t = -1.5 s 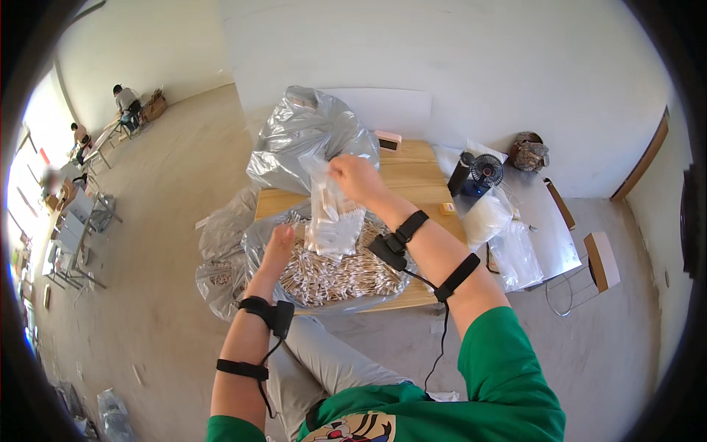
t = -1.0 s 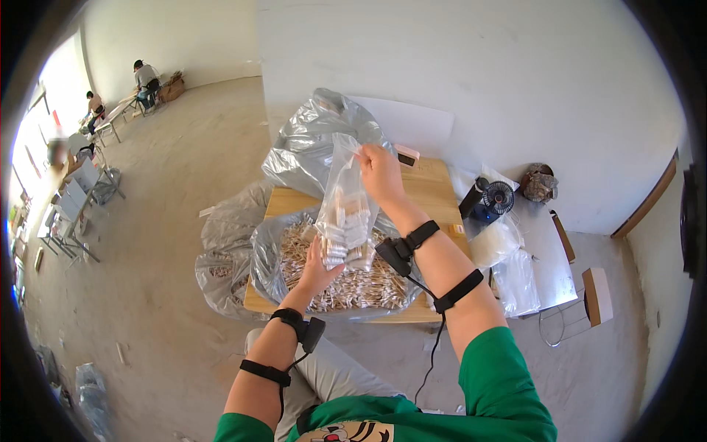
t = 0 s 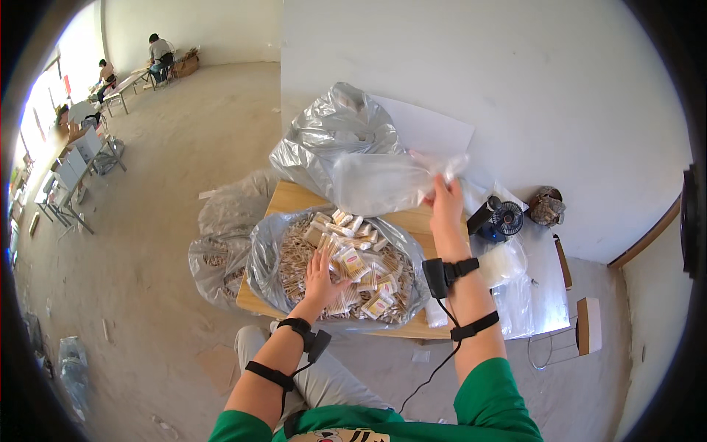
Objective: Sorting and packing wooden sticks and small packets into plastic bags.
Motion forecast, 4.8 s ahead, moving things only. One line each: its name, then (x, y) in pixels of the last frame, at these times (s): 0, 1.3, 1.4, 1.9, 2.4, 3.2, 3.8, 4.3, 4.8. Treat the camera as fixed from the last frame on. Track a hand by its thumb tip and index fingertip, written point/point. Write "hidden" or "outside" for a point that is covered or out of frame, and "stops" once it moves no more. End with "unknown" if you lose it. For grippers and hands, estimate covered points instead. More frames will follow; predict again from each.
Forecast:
large clear plastic bag: (387, 182) (448, 354) (449, 367) (466, 371) (475, 379) (476, 382) (475, 373) (479, 352) (482, 349)
left hand: (348, 281)/(324, 248) (433, 326)/(426, 331) (444, 334)/(438, 339) (463, 332)/(460, 335) (471, 342)/(467, 342) (456, 363)/(445, 358) (437, 350)/(430, 347) (433, 329)/(432, 332) (431, 319)/(419, 321)
right hand: (434, 176)/(433, 182) (482, 346)/(481, 345) (485, 351)/(483, 349) (493, 362)/(495, 361) (507, 365)/(512, 361) (513, 354)/(511, 355) (524, 354)/(521, 355) (527, 351)/(518, 354) (512, 360)/(506, 366)

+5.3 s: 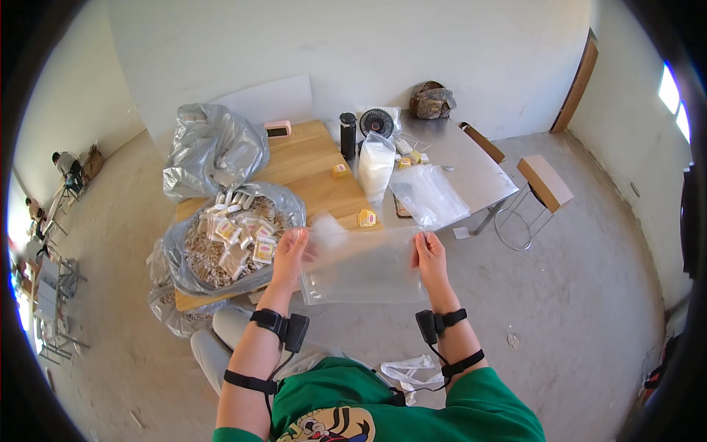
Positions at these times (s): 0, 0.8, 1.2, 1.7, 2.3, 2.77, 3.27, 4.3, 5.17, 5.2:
large clear plastic bag: (362, 265) (391, 270) (432, 184) (433, 195) (426, 196) stops
small clear swab pouch: hidden hidden hidden hidden (267, 253) (264, 247) (257, 259) (248, 236) (232, 233) (233, 232)
left hand: (300, 228)/(307, 239) (344, 287)/(343, 288) (377, 211)/(371, 197) (273, 250)/(270, 240) (239, 260)/(236, 253) (255, 260)/(256, 262) (256, 253)/(261, 257) (244, 243)/(238, 244) (231, 234)/(228, 235) (230, 233)/(228, 235)
right hand: (419, 234)/(413, 244) (435, 263)/(431, 266) (464, 211)/(460, 210) (453, 219)/(463, 219) (322, 253)/(320, 245) (276, 237)/(276, 233) (262, 255)/(256, 251) (261, 233)/(256, 227) (233, 225)/(235, 225) (233, 226)/(234, 224)

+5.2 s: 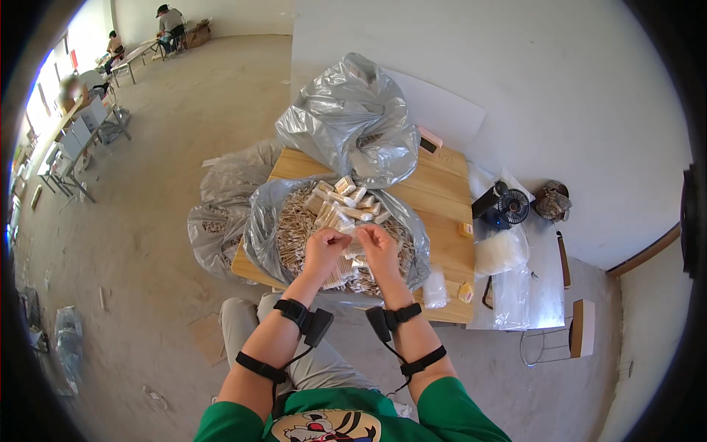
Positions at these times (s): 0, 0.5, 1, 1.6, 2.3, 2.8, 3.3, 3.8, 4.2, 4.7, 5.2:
small clear swab pouch: (353, 241) (352, 243) (346, 252) (335, 235) (324, 247) (329, 253) (336, 269) (391, 292) (433, 290) (433, 282) hidden
yellow paper label: hidden (357, 243) (347, 254) (395, 229) hidden hidden (463, 290) stops
left hand: (350, 241)/(344, 239) (338, 235)/(337, 240) (335, 235)/(334, 248) (317, 221)/(319, 237) (305, 228)/(309, 242) (311, 232)/(313, 247) (322, 239)/(325, 253) (385, 270)/(376, 285) (385, 275)/(376, 278) (321, 269)/(312, 258) (331, 281)/(323, 261)
right hand: (357, 235)/(358, 233) (377, 238)/(371, 242) (365, 240)/(363, 247) (413, 219)/(412, 227) (399, 227)/(401, 231) (404, 242)/(405, 237) (472, 294)/(473, 289) (450, 302)/(455, 295) (438, 303)/(444, 298) (437, 288)/(450, 277) (421, 285)/(431, 270)

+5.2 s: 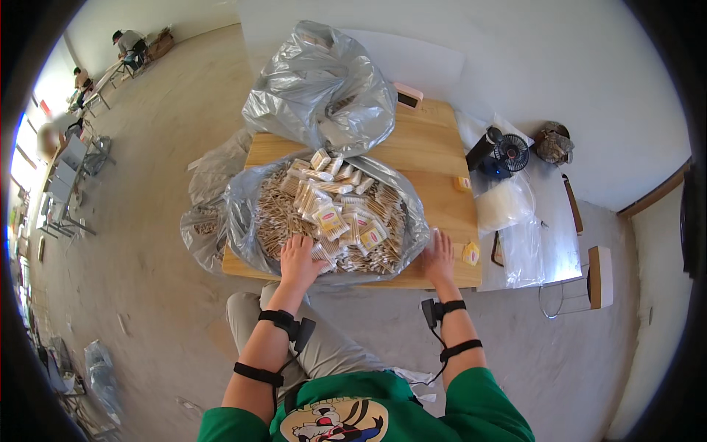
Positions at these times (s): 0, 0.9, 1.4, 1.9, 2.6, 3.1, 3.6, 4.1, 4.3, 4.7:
small clear swab pouch: (324, 256) (356, 263) (352, 260) (356, 256) (363, 260) (367, 263) (368, 249) (348, 236) stops
left hand: (324, 262)/(311, 243) (338, 260)/(335, 264) (353, 258)/(350, 265) (356, 261)/(351, 262) (360, 263)/(354, 264) (362, 268)/(353, 266) (354, 249)/(345, 248) (350, 240)/(338, 241) (337, 232)/(330, 237) (341, 233)/(334, 238)
right hand: (423, 250)/(432, 233) (370, 254)/(375, 241) (357, 269)/(359, 253) (360, 266)/(366, 252) (371, 262)/(374, 250) (377, 258)/(377, 252) (383, 250)/(383, 240) (354, 232)/(354, 228) (368, 232)/(367, 229) (372, 232)/(367, 236)

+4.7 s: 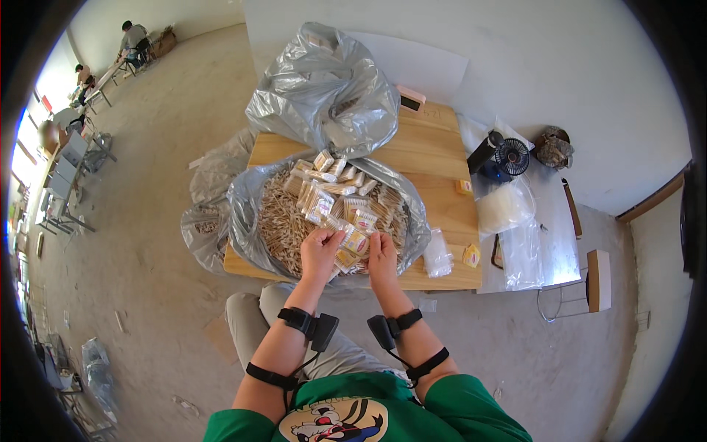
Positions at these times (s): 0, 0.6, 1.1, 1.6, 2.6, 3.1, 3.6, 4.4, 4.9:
small clear swab pouch: (353, 240) (353, 240) (347, 235) (330, 231) (314, 243) (390, 280) (435, 253) hidden hidden
small clear swab pouch: hidden hidden hidden hidden hidden hidden hidden (322, 267) (310, 259)
yellow paper label: (357, 241) (355, 240) (353, 235) (342, 231) (470, 253) stops
bundle of wooden cotton swabs: hidden hidden (369, 238) (392, 207) stops
left hand: (342, 234)/(335, 239) (339, 236)/(333, 236) (327, 226)/(324, 241) (311, 215)/(311, 229) (293, 232)/(294, 236) (379, 258)/(379, 258) (331, 240)/(329, 242) (325, 270)/(312, 253) (308, 254)/(296, 249)
right hand: (373, 233)/(368, 237) (373, 230)/(369, 238) (383, 223)/(382, 231) (402, 208)/(402, 213) (477, 250)/(476, 253) (441, 259)/(447, 253) (452, 253)/(456, 250) (426, 251)/(434, 232) (404, 271)/(404, 265)

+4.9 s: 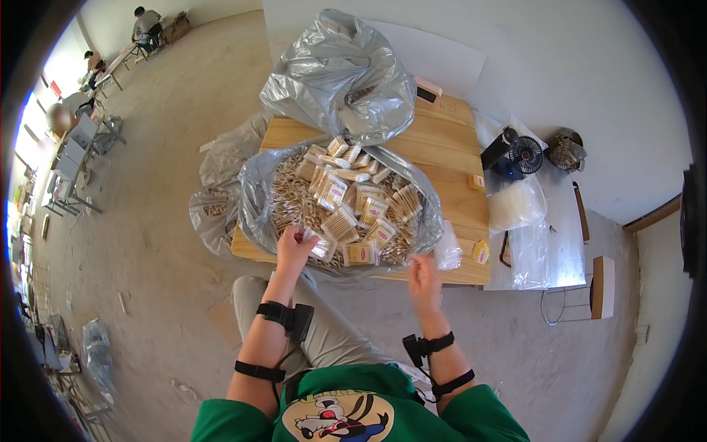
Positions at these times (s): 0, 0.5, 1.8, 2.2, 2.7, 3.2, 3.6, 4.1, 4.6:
small clear swab pouch: (319, 245) (357, 241) (372, 236) (373, 247) (368, 235) (363, 230) (364, 229) (365, 236) (339, 234)
left hand: (318, 240)/(306, 235) (338, 242)/(336, 252) (364, 243)/(358, 247) (368, 250)/(363, 251) (358, 235)/(351, 235) (366, 237)/(359, 228) (358, 226)/(354, 226) (350, 223)/(347, 230) (319, 220)/(318, 228)
right hand: (414, 263)/(415, 256) (365, 242)/(368, 230) (382, 244)/(387, 230) (381, 244)/(384, 234) (389, 236)/(387, 233) (371, 227)/(373, 223) (373, 223)/(375, 219) (385, 228)/(382, 231) (356, 220)/(358, 228)

